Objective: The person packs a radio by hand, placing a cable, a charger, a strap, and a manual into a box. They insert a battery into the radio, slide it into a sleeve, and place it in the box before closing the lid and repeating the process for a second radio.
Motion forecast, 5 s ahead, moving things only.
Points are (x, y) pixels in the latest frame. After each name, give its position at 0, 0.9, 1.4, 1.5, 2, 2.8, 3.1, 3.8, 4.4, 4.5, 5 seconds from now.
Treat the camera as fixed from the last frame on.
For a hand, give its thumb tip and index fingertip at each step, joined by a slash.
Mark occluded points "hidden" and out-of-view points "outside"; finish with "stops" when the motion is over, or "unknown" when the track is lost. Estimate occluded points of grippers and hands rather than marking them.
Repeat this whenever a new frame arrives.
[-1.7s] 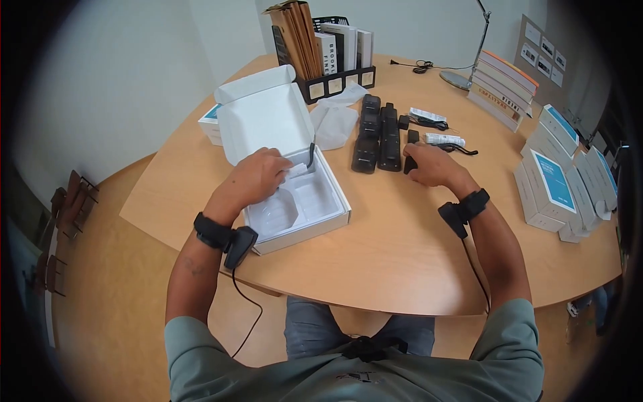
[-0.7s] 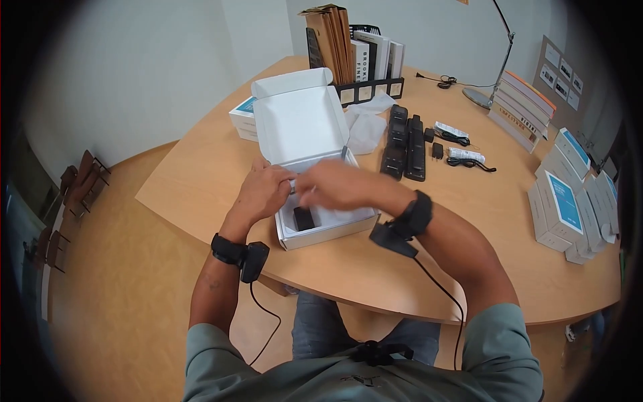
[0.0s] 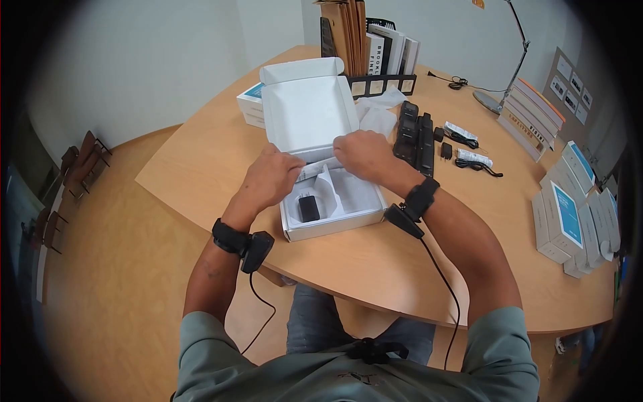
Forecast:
black handheld radio: (405, 153) (405, 153) (405, 153) (405, 153) (405, 153) (417, 142) (432, 139) (427, 167) stops
black radio battery: (425, 160) (425, 160) (425, 160) (425, 160) (425, 160) (446, 187) (445, 185) (444, 186) (440, 177) stops
left hand: (295, 169)/(299, 164) (300, 177)/(300, 170) (304, 183)/(301, 171) (307, 182)/(305, 170) (307, 171)/(304, 156) (413, 164)/(404, 147) (425, 154)/(418, 134) (408, 142)/(435, 146) (412, 140)/(436, 144) (410, 141)/(431, 145) (409, 141)/(424, 137)
right hand: (344, 152)/(347, 154) (337, 162)/(335, 160) (339, 168)/(338, 165) (340, 167)/(337, 164) (390, 134)/(385, 129) (442, 177)/(445, 173) (430, 197)/(438, 176) (435, 208)/(436, 174) (432, 204)/(435, 169) stops

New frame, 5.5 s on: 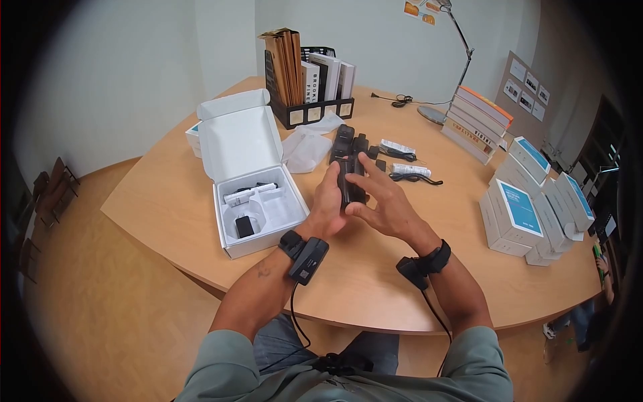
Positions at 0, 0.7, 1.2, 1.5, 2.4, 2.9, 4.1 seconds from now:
black handheld radio: (347, 184) (347, 185) (345, 184) (347, 184) (348, 187) (345, 191) (426, 167)
left hand: (333, 164)/(354, 163) (335, 161)/(352, 158) (329, 159)/(348, 157) (331, 160)/(352, 157) (332, 160)/(354, 160) (333, 160)/(353, 164) (328, 157)/(322, 151)
right hand: (348, 212)/(352, 178) (350, 209)/(353, 177) (345, 217)/(349, 179) (347, 214)/(351, 177) (347, 219)/(353, 173) (348, 220)/(350, 180) (427, 145)/(413, 148)

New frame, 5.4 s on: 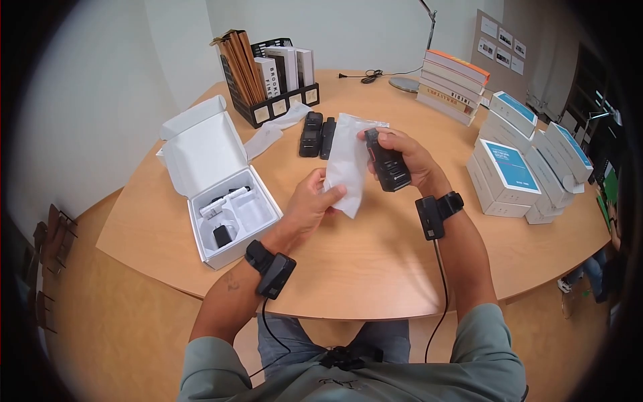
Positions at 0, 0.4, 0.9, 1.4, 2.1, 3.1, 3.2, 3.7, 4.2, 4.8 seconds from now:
black handheld radio: (387, 160) (395, 149) (389, 163) (389, 172) (401, 135) (367, 143) (364, 143) (349, 161) (339, 189) (338, 207)
translucent white sleeve: (348, 165) (351, 166) (347, 183) (341, 193) (340, 198) (348, 215) (349, 215) (352, 221) (344, 214) (342, 216)
left hand: (341, 178)/(344, 178) (346, 191)/(338, 195) (347, 183)/(346, 179) (346, 186)/(341, 185) (347, 189)/(346, 176) (357, 200)/(352, 186) (357, 198)/(352, 185) (353, 185)/(356, 179) (341, 173)/(348, 173) (333, 170)/(339, 173)
right hand: (380, 134)/(363, 139) (393, 122)/(374, 125) (381, 140)/(363, 144) (373, 163)/(359, 156) (398, 108)/(387, 113) (366, 117)/(356, 124) (364, 118)/(353, 124) (344, 135)/(342, 137) (332, 152)/(333, 170) (330, 195)/(324, 188)

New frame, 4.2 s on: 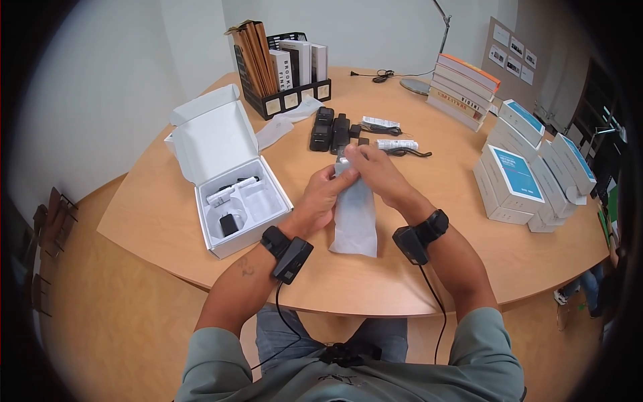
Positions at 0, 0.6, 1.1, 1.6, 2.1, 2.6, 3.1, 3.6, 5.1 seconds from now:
black handheld radio: (351, 184) (348, 202) (341, 191) (341, 189) (359, 175) (357, 183) (324, 178) (258, 186) (258, 208)
translucent white sleeve: (354, 209) (351, 211) (343, 199) (341, 189) (359, 175) (357, 183) (324, 179) (258, 186) (258, 208)
left hand: (354, 168)/(360, 169) (345, 165)/(350, 168) (339, 153)/(344, 156) (340, 146)/(345, 147) (368, 172)/(364, 151) (366, 174)/(355, 140) (328, 152)/(323, 148) (242, 150)/(248, 154) (177, 164)/(191, 166)
right hand: (346, 147)/(345, 165) (342, 189)/(335, 182) (341, 185)/(328, 166) (346, 164)/(355, 177) (365, 135)/(359, 138) (360, 153)/(353, 162) (326, 170)/(322, 135) (250, 179)/(252, 163) (256, 181)/(254, 175)

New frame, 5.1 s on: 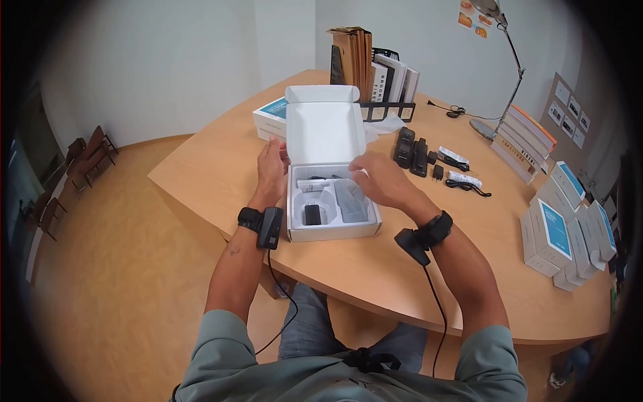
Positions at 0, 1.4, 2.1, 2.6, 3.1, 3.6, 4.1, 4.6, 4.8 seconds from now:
white cardboard box with teal lid: (330, 183) (333, 188) (334, 199) (334, 202) stops
left hand: (275, 137)/(288, 144) (291, 176)/(294, 148) (279, 217)/(287, 190) (289, 230)/(289, 195) (290, 229)/(284, 206) (288, 222)/(289, 221) (289, 227)/(290, 219) (291, 235)/(289, 220) (292, 242)/(290, 217)
right hand: (359, 176)/(355, 171) (374, 175)/(369, 148) (391, 207)/(375, 183) (384, 223)/(378, 190) (379, 226)/(381, 201) (379, 224)/(380, 226) (377, 233)/(378, 228) (377, 238)/(378, 225) (379, 240)/(376, 222)

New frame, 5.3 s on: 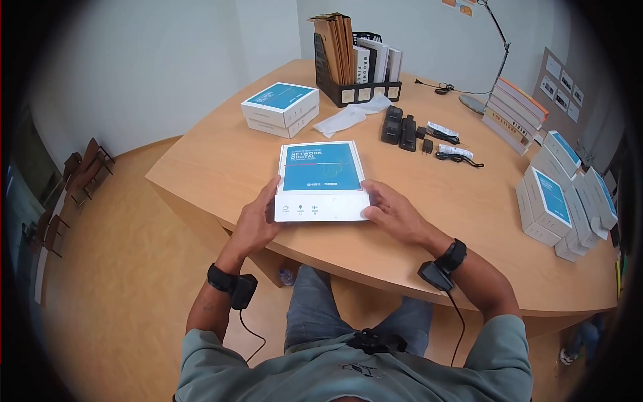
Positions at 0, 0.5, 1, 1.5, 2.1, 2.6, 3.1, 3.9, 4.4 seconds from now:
white cardboard box with teal lid: (320, 181) (321, 182) (321, 183) (322, 182) (322, 187) (322, 190) (321, 192) (353, 179) (370, 152)
left hand: (289, 220)/(279, 179) (277, 213)/(279, 196) (282, 216)/(278, 193) (286, 222)/(279, 188) (284, 226)/(276, 188) (280, 227)/(274, 188) (284, 238)/(279, 186) (310, 201)/(306, 162) (337, 167)/(316, 115)
right hand: (367, 213)/(362, 186) (369, 203)/(363, 181) (366, 209)/(361, 183) (364, 210)/(367, 192) (359, 218)/(369, 210) (355, 223)/(364, 226) (356, 229)/(362, 213) (409, 181)/(398, 172) (427, 142)/(420, 131)

